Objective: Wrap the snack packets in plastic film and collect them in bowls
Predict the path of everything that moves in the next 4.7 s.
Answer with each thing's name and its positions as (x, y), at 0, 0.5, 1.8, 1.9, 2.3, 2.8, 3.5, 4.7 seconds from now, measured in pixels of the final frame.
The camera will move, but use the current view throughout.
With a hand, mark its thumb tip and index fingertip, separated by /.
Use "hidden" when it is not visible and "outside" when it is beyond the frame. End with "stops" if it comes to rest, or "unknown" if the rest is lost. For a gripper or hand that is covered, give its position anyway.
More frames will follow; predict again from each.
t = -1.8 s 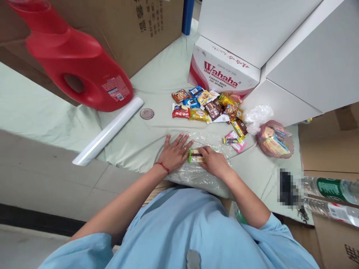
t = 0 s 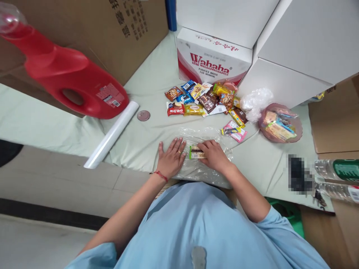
clear plastic film sheet: (198, 155) (200, 154) (198, 143) (198, 147) (206, 148) (202, 147) (204, 147) (199, 143)
left hand: (185, 154)/(188, 142) (172, 168)/(182, 155) (162, 142)/(160, 139) (172, 153)/(170, 146) (182, 150)/(183, 142) (182, 149)/(181, 153) (187, 149)/(188, 137) (198, 158)/(204, 150)
right hand: (201, 159)/(197, 146) (219, 166)/(216, 163) (219, 150)/(213, 148) (207, 153)/(201, 149) (205, 154)/(199, 148) (204, 153)/(199, 145) (196, 154)/(196, 140) (207, 138)/(205, 128)

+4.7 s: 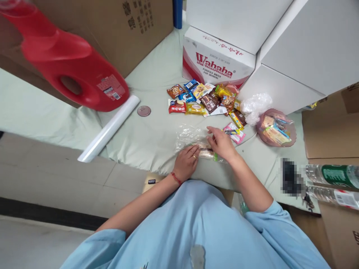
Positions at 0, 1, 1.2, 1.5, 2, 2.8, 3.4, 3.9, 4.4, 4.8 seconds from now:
green-edged cracker packet: (205, 153) (202, 150) (203, 151) (204, 150) (207, 149) (205, 153) (198, 149) (195, 150) (196, 149) (200, 161)
clear plastic film sheet: (199, 142) (204, 152) (203, 151) (205, 151) (211, 153) (210, 154) (200, 150) (198, 150) (198, 149) (200, 161)
left hand: (197, 157)/(203, 149) (179, 147)/(182, 146) (172, 137)/(173, 137) (188, 150)/(184, 151) (204, 159)/(205, 148) (199, 161)/(208, 151) (200, 164)/(209, 154) (192, 172)/(200, 156) (185, 164)/(186, 156) (200, 160)/(200, 152)
right hand: (208, 137)/(206, 127) (208, 160)/(196, 154) (208, 160)/(195, 154) (206, 159)/(194, 155) (209, 169)/(203, 163) (223, 163)/(224, 162) (206, 150)/(205, 150) (201, 156)/(196, 148) (197, 153)/(197, 149) (208, 154)/(204, 154)

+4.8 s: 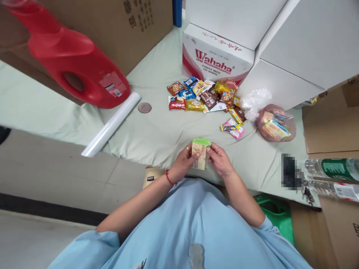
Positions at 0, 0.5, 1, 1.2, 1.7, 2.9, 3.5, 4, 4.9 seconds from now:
green-edged cracker packet: (200, 153) (243, 149) (291, 120) (276, 121) hidden (279, 121) stops
clear plastic film sheet: (200, 155) (239, 151) (289, 122) (275, 123) hidden hidden hidden hidden hidden
clear plastic film sheet: hidden hidden hidden hidden (256, 112) (205, 155) (201, 155) (204, 155) (200, 153)
left hand: (200, 153)/(201, 146) (198, 156)/(198, 148) (177, 154)/(181, 151) (176, 154)/(181, 151) (176, 156)/(181, 152) (191, 146)/(192, 149) (188, 146)/(189, 148) (188, 148)/(187, 144) (197, 152)/(192, 151)
right hand: (208, 147)/(204, 148) (246, 150)/(247, 145) (291, 116)/(289, 112) (276, 117)/(272, 112) (259, 114)/(260, 113) (213, 160)/(214, 161) (226, 143)/(222, 148) (205, 148)/(206, 151) (224, 149)/(222, 151)

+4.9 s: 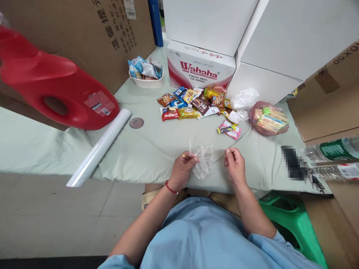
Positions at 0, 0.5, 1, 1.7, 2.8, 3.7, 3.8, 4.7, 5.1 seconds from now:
clear plastic film sheet: (202, 159) (202, 154) (196, 155) (192, 152) (205, 153) (201, 148) (204, 148) (199, 156) (199, 156)
left hand: (199, 158)/(193, 158) (178, 146)/(177, 152) (185, 149)/(183, 149) (162, 154)/(156, 154) (186, 142)/(183, 145) (182, 149)/(183, 140) (184, 151)/(184, 139) (172, 174)/(180, 146) (171, 175)/(180, 145)
right hand: (226, 150)/(224, 153) (226, 148)/(224, 150) (206, 149)/(202, 144) (218, 159)/(215, 162) (226, 146)/(229, 138) (225, 141)/(227, 139) (226, 143)/(228, 140) (219, 117)/(214, 116) (220, 114)/(218, 114)

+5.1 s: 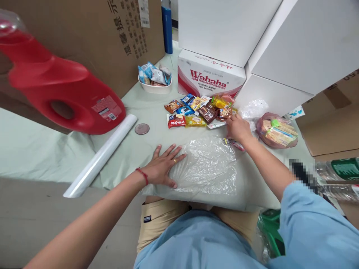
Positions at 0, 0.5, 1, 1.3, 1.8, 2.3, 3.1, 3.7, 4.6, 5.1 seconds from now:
pink snack packet: (237, 145) (237, 145) (236, 140) (246, 136) (223, 152) (210, 171) (205, 165) (205, 165) (205, 165) (200, 165)
small yellow-ended candy packet: (230, 140) (230, 140) (230, 140) (230, 140) (230, 140) (230, 140) (231, 143) (243, 143) (199, 155) (198, 158)
white snack packet: (217, 123) (220, 124) (217, 134) stops
right hand: (227, 124)/(226, 125) (233, 126)/(232, 124) (238, 145)/(240, 134) (248, 143)/(247, 131) (228, 160)/(223, 145) (217, 178)/(211, 164) (231, 147)/(223, 138) (244, 147)/(242, 135) (197, 163)/(196, 154) (200, 171)/(197, 156)

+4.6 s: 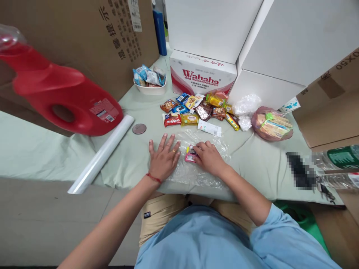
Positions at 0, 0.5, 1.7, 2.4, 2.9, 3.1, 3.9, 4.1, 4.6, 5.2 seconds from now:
clear plastic film sheet: (199, 161) (199, 161) (198, 153) (199, 145) (199, 151) (193, 152) (203, 154) (204, 154) (207, 155) (197, 153)
small yellow-ended candy packet: (194, 150) (193, 153) (199, 155) (199, 155) (200, 153) (193, 152) (199, 152) (200, 152) (201, 152) (198, 149)
left hand: (178, 153)/(182, 140) (176, 161)/(178, 148) (165, 169)/(168, 169) (172, 153)/(178, 146) (196, 162)/(200, 156) (194, 162)/(199, 159) (184, 156)/(184, 158) (204, 162)/(205, 155) (204, 170)/(207, 156) (187, 177)/(193, 176)
right hand: (192, 158)/(192, 149) (196, 166)/(193, 151) (222, 174)/(218, 176) (207, 135)/(203, 133) (197, 133)/(197, 133) (198, 156)/(198, 156) (197, 165)/(189, 164) (204, 169)/(196, 170) (222, 151)/(222, 152) (182, 160)/(188, 150)

